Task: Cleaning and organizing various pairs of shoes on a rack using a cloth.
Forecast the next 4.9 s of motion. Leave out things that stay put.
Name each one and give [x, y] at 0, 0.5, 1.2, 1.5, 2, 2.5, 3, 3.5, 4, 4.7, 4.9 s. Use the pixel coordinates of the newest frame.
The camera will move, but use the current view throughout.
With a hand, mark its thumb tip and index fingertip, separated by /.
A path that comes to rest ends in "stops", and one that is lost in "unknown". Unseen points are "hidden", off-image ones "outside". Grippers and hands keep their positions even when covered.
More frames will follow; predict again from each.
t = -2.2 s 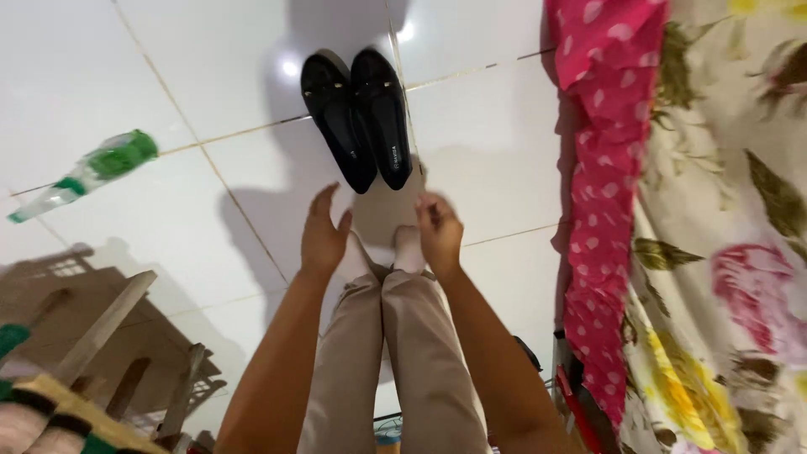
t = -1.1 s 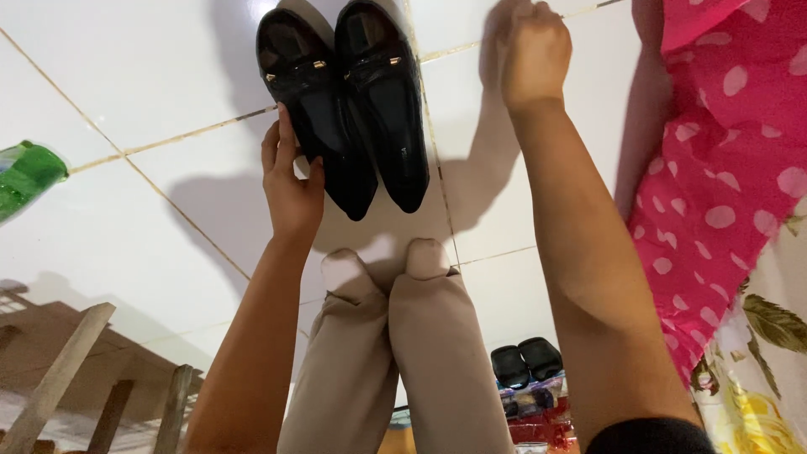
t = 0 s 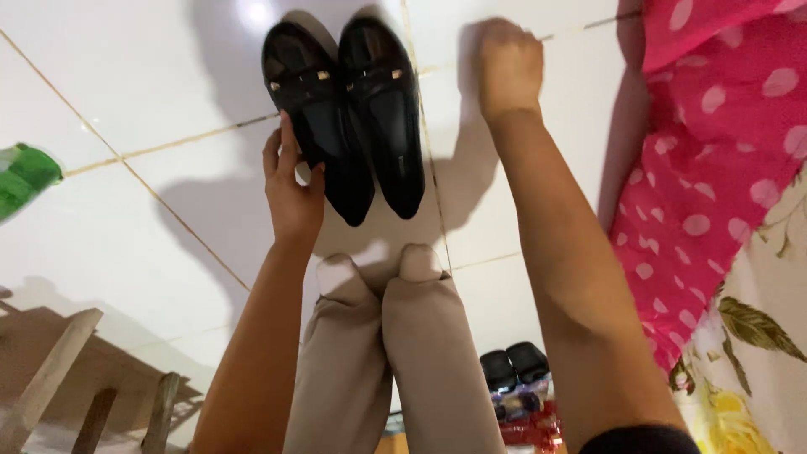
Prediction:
black flat shoe: [317, 120] [317, 120] [314, 115] [310, 107] [255, 147] hidden hidden hidden hidden hidden hidden
black flat shoe: [382, 115] [382, 115] [382, 115] [377, 96] [426, 117] hidden hidden hidden hidden hidden hidden
left hand: [317, 162]/[284, 105] [334, 171]/[280, 116] [330, 179]/[277, 120] [329, 184]/[293, 128] [299, 238]/[237, 166] outside unknown
right hand: [498, 45]/[495, 37] [508, 57]/[503, 59] [493, 49]/[494, 70] [402, 148]/[407, 130] [447, 182]/[446, 164] [527, 288]/[512, 194] unknown

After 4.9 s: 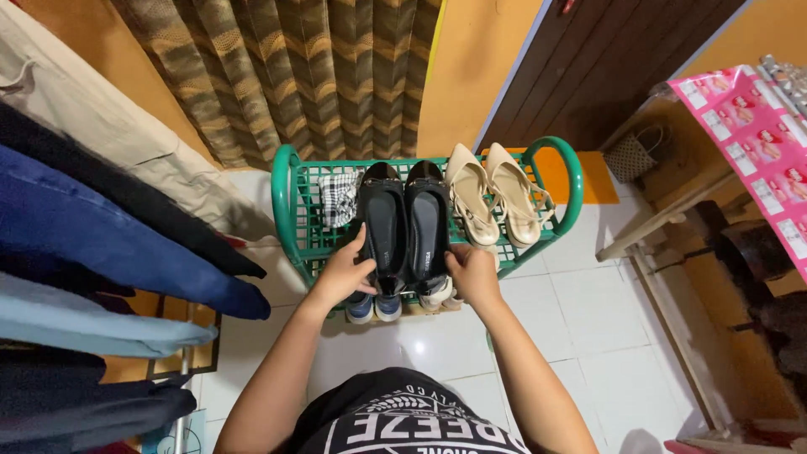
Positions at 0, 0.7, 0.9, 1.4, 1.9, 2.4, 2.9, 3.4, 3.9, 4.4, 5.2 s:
black flat shoe: [382, 227] [382, 200] [381, 198] [381, 198] [381, 198] [381, 198] [377, 189] [318, 79] stops
black flat shoe: [426, 226] [429, 187] [430, 191] [435, 190] [432, 181] [426, 188] [425, 184] [351, 89] stops
black and white checkered cloth: [338, 199] [338, 199] [338, 199] [338, 187] [331, 175] [377, 192] [370, 183] [378, 178] [382, 187] [384, 201] [398, 226]
left hand: [374, 265]/[363, 225] [378, 233]/[361, 198] [366, 214]/[352, 194] [337, 197]/[317, 184] [311, 182]/[296, 169] [363, 196]/[342, 178] [354, 187]/[338, 173] [358, 185]/[345, 172] [361, 195]/[349, 182] [364, 209]/[356, 195] [375, 232]/[373, 204]
right hand: [448, 253]/[448, 254] [438, 224]/[442, 225] [440, 226]/[442, 223] [435, 223]/[441, 226] [439, 216]/[440, 217] [435, 218]/[436, 216] [427, 217]/[428, 213] [447, 213]/[442, 205] [439, 225]/[438, 220] [433, 245]/[439, 243] [431, 232]/[435, 203]

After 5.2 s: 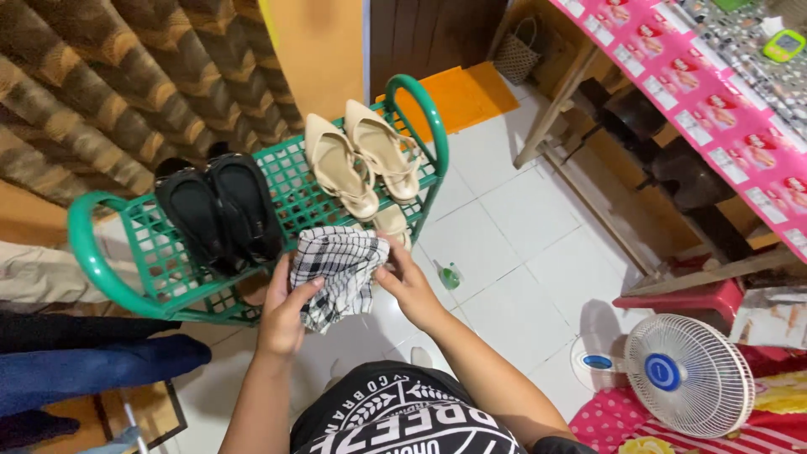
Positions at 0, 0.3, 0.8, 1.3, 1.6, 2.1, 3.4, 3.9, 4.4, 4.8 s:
black flat shoe: [246, 206] [246, 206] [246, 206] [246, 206] [246, 206] [246, 206] [322, 189] [341, 252] [366, 264] [362, 301]
black and white checkered cloth: [338, 272] [340, 270] [365, 267] [353, 290] [363, 281] [363, 284] [368, 229] [409, 220] [425, 247] [413, 272]
left hand: [318, 279]/[312, 247] [321, 272]/[329, 259] [352, 283]/[341, 258] [337, 285]/[338, 283] [316, 284]/[316, 273] [296, 268]/[280, 244] [330, 295]/[317, 291] [325, 348]/[313, 351] [339, 355]/[330, 364] [340, 290]/[331, 237]
right hand: [378, 269]/[379, 235] [364, 269]/[355, 262] [360, 282]/[366, 255] [372, 293]/[361, 272] [383, 280]/[375, 266] [382, 284]/[376, 269] [337, 275]/[367, 216] [389, 221]/[421, 173] [387, 263]/[408, 225] [389, 281]/[399, 248]

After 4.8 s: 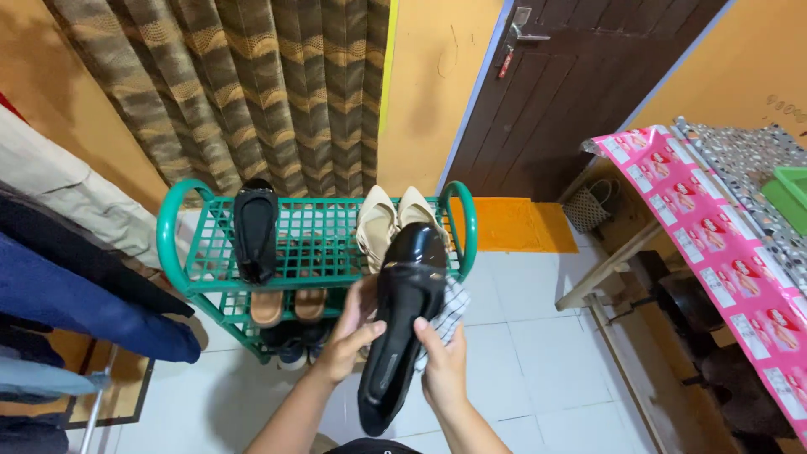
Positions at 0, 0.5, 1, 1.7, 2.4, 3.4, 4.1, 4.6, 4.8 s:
black flat shoe: [402, 325] [367, 336] [358, 348] [363, 353] [357, 331] [366, 338] [364, 332] [374, 326] [368, 330]
black and white checkered cloth: [446, 315] [456, 285] [424, 273] [407, 300] [429, 294] [409, 287] [444, 267] [449, 270] [427, 277]
left hand: [378, 324]/[374, 276] [376, 326]/[367, 284] [367, 350]/[356, 303] [389, 347]/[376, 292] [377, 336]/[372, 283] [390, 338]/[381, 281] [365, 329]/[382, 278] [380, 330]/[377, 271] [389, 332]/[376, 278]
right hand: [423, 321]/[434, 292] [452, 307]/[452, 275] [433, 296]/[407, 285] [423, 320]/[402, 302] [439, 322]/[428, 288] [426, 305]/[403, 287] [442, 290]/[430, 272] [451, 291]/[441, 274] [445, 290]/[424, 275]

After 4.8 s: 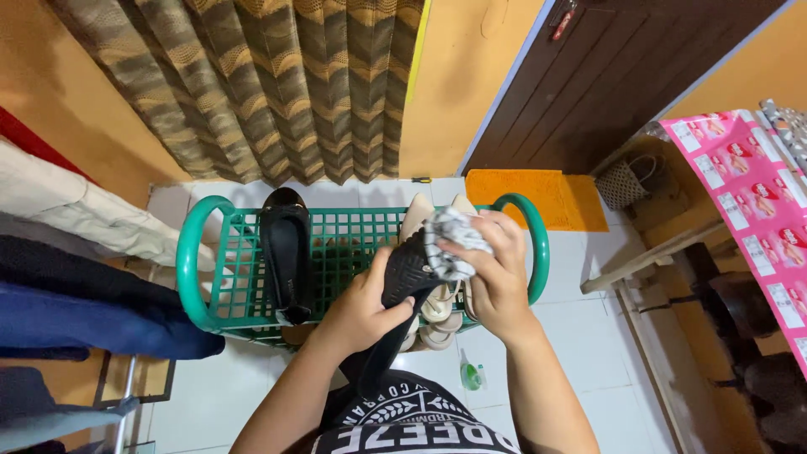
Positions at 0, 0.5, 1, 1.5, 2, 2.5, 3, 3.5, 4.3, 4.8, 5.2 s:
black flat shoe: [398, 305] [396, 317] [394, 299] [381, 289] [367, 269] [340, 262] [357, 274] [313, 263] [346, 262] [327, 242] [363, 250]
black and white checkered cloth: [454, 243] [446, 238] [453, 231] [428, 258] [402, 282] [377, 298] [393, 263] [373, 311] [392, 279] [448, 279] [413, 299]
left hand: [410, 301]/[394, 245] [410, 300]/[404, 256] [380, 290]/[389, 245] [367, 277]/[393, 262] [346, 253]/[375, 249] [328, 244]/[370, 238] [344, 260]/[371, 260] [294, 247]/[338, 227] [338, 259]/[335, 224] [272, 249]/[309, 218] [325, 256]/[335, 229]
right hand: [473, 257]/[451, 242] [466, 256]/[439, 241] [457, 258]/[438, 238] [441, 291]/[422, 262] [422, 307]/[392, 285] [411, 322]/[372, 302] [419, 283]/[386, 263] [404, 335]/[368, 317] [412, 309]/[384, 282] [448, 314]/[436, 282] [421, 323]/[407, 308]

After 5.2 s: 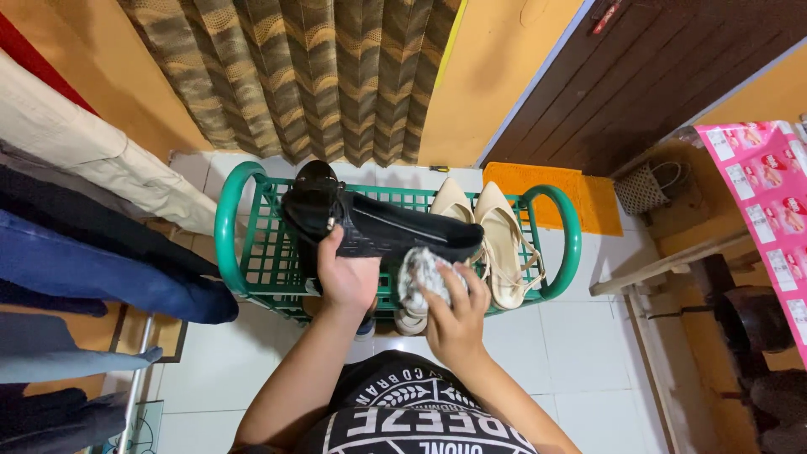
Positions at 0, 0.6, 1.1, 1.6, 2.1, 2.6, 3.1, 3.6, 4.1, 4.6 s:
black flat shoe: [378, 226] [397, 232] [375, 221] [377, 223] [374, 217] [371, 226] [381, 223] [349, 219] [357, 209] [366, 210]
black and white checkered cloth: [426, 279] [394, 264] [429, 257] [397, 255] [418, 251] [399, 256] [403, 254] [413, 283] [416, 301] [408, 298]
left hand: [339, 230]/[350, 202] [342, 227]/[381, 222] [311, 224]/[347, 193] [310, 220]/[350, 202] [305, 227]/[334, 192] [304, 224]/[346, 202] [320, 238]/[347, 207] [263, 215]/[307, 186] [303, 220]/[361, 186] [327, 205]/[365, 189]
right hand: [432, 304]/[421, 288] [402, 295]/[388, 273] [437, 284]/[422, 261] [405, 288]/[392, 266] [426, 278]/[412, 255] [407, 290]/[392, 268] [410, 280]/[397, 259] [418, 301]/[411, 290] [425, 317]/[407, 300] [416, 307]/[405, 302]

